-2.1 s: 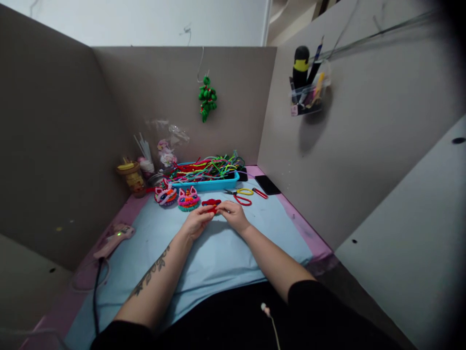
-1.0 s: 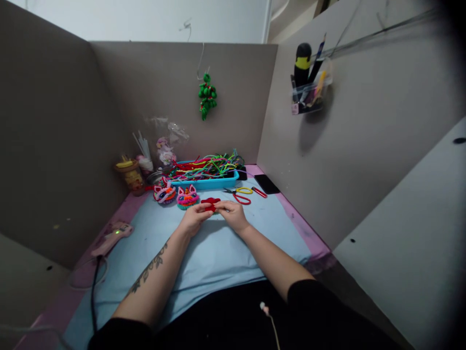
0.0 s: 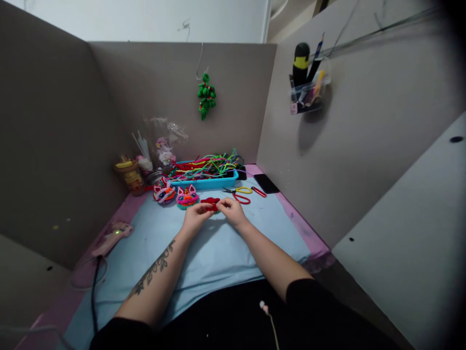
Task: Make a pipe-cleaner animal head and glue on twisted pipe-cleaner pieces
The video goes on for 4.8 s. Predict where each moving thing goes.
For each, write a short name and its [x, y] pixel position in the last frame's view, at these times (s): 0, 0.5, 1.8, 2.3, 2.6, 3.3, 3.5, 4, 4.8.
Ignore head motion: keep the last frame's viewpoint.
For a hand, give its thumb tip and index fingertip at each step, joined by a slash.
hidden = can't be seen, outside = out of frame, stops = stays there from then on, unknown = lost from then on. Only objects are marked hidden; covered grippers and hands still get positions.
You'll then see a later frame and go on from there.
small red pipe-cleaner piece: [214, 207] [214, 206] [214, 207] [215, 207] [213, 216] [214, 219] [212, 217] stops
left hand: [216, 212]/[213, 207] [215, 212]/[212, 209] [216, 211]/[211, 208] [217, 212]/[211, 210] stops
right hand: [218, 204]/[218, 206] [216, 204]/[217, 208] [217, 205]/[218, 206] [216, 205]/[218, 207] [214, 214]/[216, 215] [214, 217]/[216, 218] [213, 216]/[213, 217] stops

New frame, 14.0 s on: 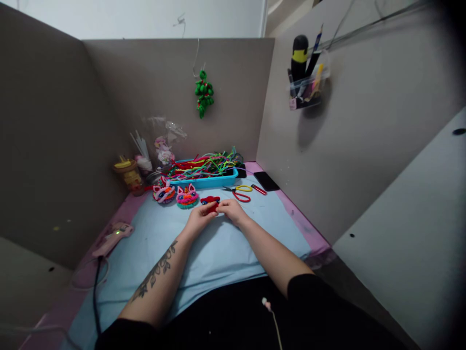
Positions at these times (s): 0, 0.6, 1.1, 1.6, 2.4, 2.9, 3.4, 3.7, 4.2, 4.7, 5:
left hand: [219, 215]/[217, 203] [214, 208]/[212, 210] [215, 207]/[213, 206] [214, 208]/[212, 205] [211, 207]/[210, 203] [213, 212]/[212, 210] [210, 208]/[209, 211] [207, 203]/[205, 205] stops

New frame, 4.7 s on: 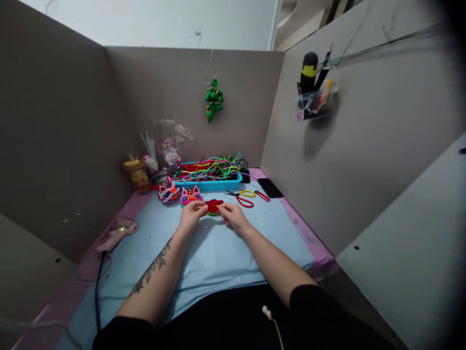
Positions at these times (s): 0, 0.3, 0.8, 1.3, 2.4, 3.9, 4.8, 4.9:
small red pipe-cleaner piece: [213, 208] [214, 209] [214, 208] [214, 209] [213, 211] [216, 208] [122, 222] [101, 226]
right hand: [218, 209]/[218, 212] [217, 211]/[220, 216] [218, 210]/[221, 216] [217, 210]/[219, 215] [217, 212]/[218, 214] [219, 208]/[220, 212] [180, 235]/[178, 232] [140, 243]/[140, 240]

